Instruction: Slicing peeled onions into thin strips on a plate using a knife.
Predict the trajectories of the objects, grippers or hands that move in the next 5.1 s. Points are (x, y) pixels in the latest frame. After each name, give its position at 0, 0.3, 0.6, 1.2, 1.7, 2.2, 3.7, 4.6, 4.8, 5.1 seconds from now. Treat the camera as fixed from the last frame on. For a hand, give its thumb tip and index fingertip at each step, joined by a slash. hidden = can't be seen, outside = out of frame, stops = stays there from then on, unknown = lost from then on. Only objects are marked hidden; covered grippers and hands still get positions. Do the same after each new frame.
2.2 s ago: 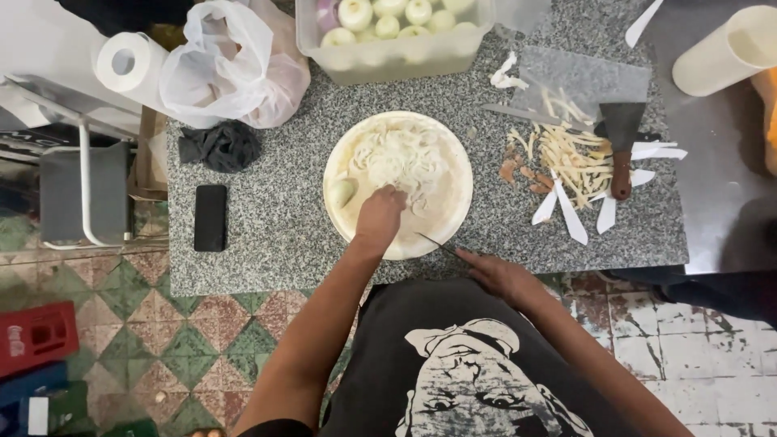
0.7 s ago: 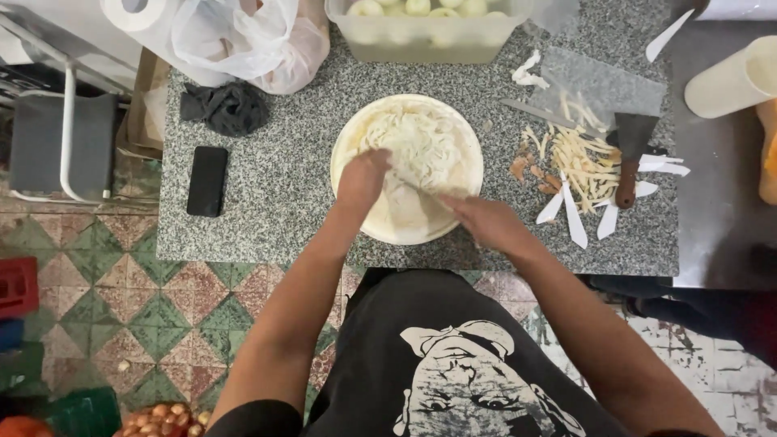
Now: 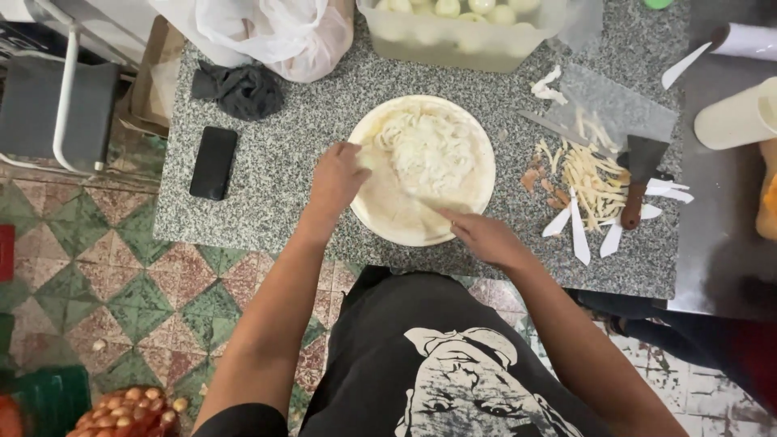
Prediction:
dark-bladed kitchen knife: (431, 206) (422, 208) (412, 179) (456, 214) (469, 233) (471, 236) (443, 227) (433, 219) (439, 226) (450, 228)
peeled onion half: (364, 159) (359, 165) (359, 177) (377, 195) stops
left hand: (365, 169)/(359, 147) (355, 176)/(354, 153) (362, 191)/(357, 165) (370, 163)/(366, 156) (372, 153)/(371, 149) (371, 147)/(370, 143) (418, 220)/(423, 205) (416, 222)/(422, 205) (416, 222)/(422, 205) (417, 214)/(422, 193)
right hand: (452, 223)/(440, 203) (440, 229)/(427, 208) (433, 204)/(420, 181) (481, 247)/(473, 224) (491, 262)/(483, 240) (494, 265)/(487, 241) (463, 261)/(454, 234) (446, 248)/(440, 223) (451, 250)/(442, 228) (475, 254)/(462, 234)

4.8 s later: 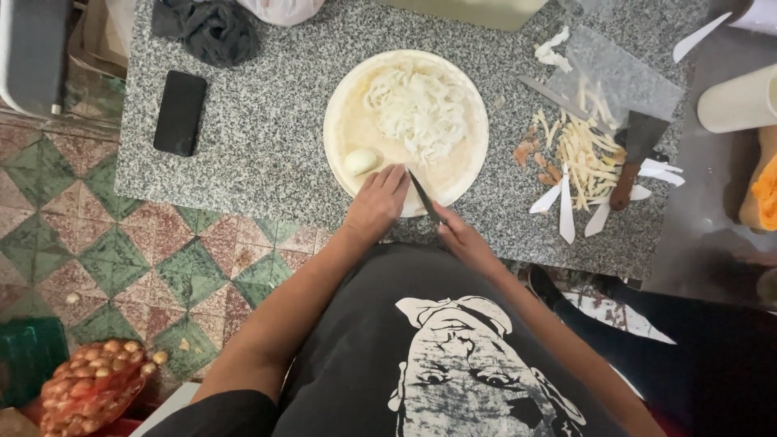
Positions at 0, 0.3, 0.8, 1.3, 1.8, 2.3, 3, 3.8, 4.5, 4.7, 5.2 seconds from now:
dark-bladed kitchen knife: (425, 198) (436, 201) (429, 171) (421, 179) (412, 153) (406, 171) (405, 171) (404, 175) (408, 182) (406, 176) (410, 184)
peeled onion half: (361, 161) (361, 161) (359, 161) (358, 160) (383, 161) (388, 165) (389, 166) (387, 168) (389, 163) (388, 166) hidden
left hand: (402, 192)/(409, 174) (403, 184)/(409, 161) (363, 148)/(368, 125) (356, 168)/(352, 139) (383, 176)/(381, 150) (388, 180)/(388, 159) (388, 180)/(388, 160) (389, 180)/(389, 159) stops
right hand: (436, 224)/(429, 200) (461, 229)/(449, 207) (458, 195)/(441, 169) (442, 204)/(430, 177) (432, 181)/(420, 153) (423, 201)/(416, 175) (425, 202)/(417, 180) (422, 203)/(415, 178) (422, 210)/(417, 185) (422, 210)/(417, 182) (424, 217)/(417, 190)

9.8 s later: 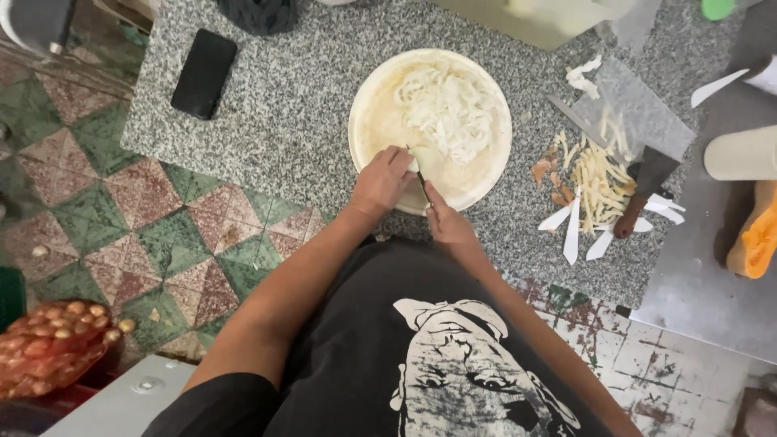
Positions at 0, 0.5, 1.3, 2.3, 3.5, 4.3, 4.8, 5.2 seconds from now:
dark-bladed kitchen knife: (422, 183) (423, 178) (445, 169) (425, 171) (427, 172) (427, 181) (423, 179) (421, 170)
left hand: (414, 174)/(411, 157) (416, 173)/(410, 157) (422, 168)/(419, 142) (415, 166)/(404, 157) stops
right hand: (433, 209)/(431, 179) (433, 210)/(432, 180) (457, 209)/(455, 178) (439, 203)/(435, 177) (438, 206)/(434, 178) stops

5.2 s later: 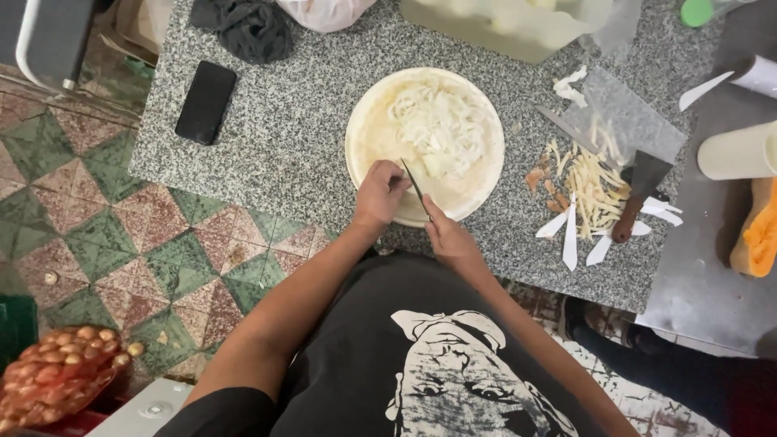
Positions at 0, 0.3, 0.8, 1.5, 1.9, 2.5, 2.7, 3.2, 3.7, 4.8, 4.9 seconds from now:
dark-bladed kitchen knife: (415, 186) (415, 187) (414, 191) (414, 192) (414, 190) (414, 197) (417, 196) (423, 195) (433, 213) (418, 193) (417, 193)
right hand: (431, 225)/(427, 195) (428, 222)/(424, 192) (426, 225)/(422, 194) (426, 225)/(421, 196) (430, 230)/(425, 198) (425, 226)/(421, 197) (431, 229)/(426, 200) (444, 230)/(436, 201) (460, 244)/(449, 218) (440, 218)/(426, 195) (439, 217)/(424, 195)

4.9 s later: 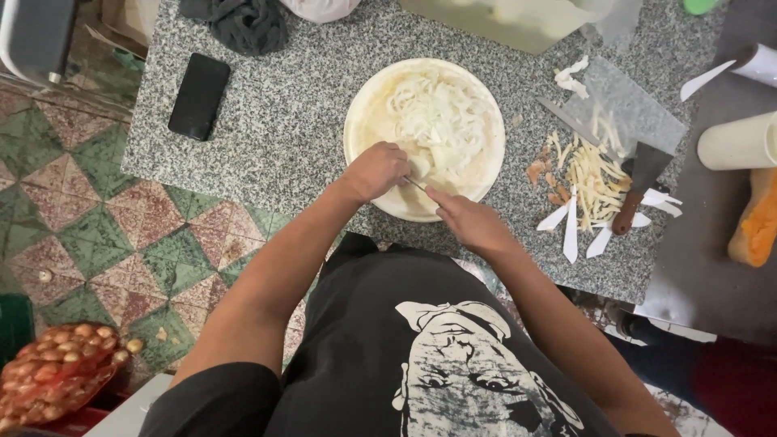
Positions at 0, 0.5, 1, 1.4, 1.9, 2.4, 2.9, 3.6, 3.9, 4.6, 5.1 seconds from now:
dark-bladed kitchen knife: (418, 186) (414, 186) (445, 212) (453, 218) (457, 224) (456, 226) (447, 217) (439, 157) (444, 173) (494, 216) (531, 234)
pile of sliced onion strips: (436, 118) (436, 118) (436, 118) (442, 120) (443, 118) (445, 118) (442, 113) (432, 105) (427, 105) (445, 118) (454, 130)
left hand: (408, 189)/(400, 179) (409, 191)/(401, 180) (405, 175)/(409, 165) (410, 150)/(428, 135) (415, 164)/(416, 161) (415, 148)/(414, 146) (410, 149)/(406, 144) (405, 116)/(405, 105) (395, 130)/(405, 112) (431, 128)/(424, 131) (433, 160)/(440, 142)
right hand: (440, 210)/(425, 188) (430, 211)/(419, 189) (466, 243)/(451, 218) (474, 252)/(465, 225) (473, 259)/(467, 233) (472, 260)/(467, 232) (466, 254)/(458, 223) (449, 197)/(450, 169) (448, 208)/(457, 183) (499, 255)/(505, 229) (537, 270)/(542, 238)

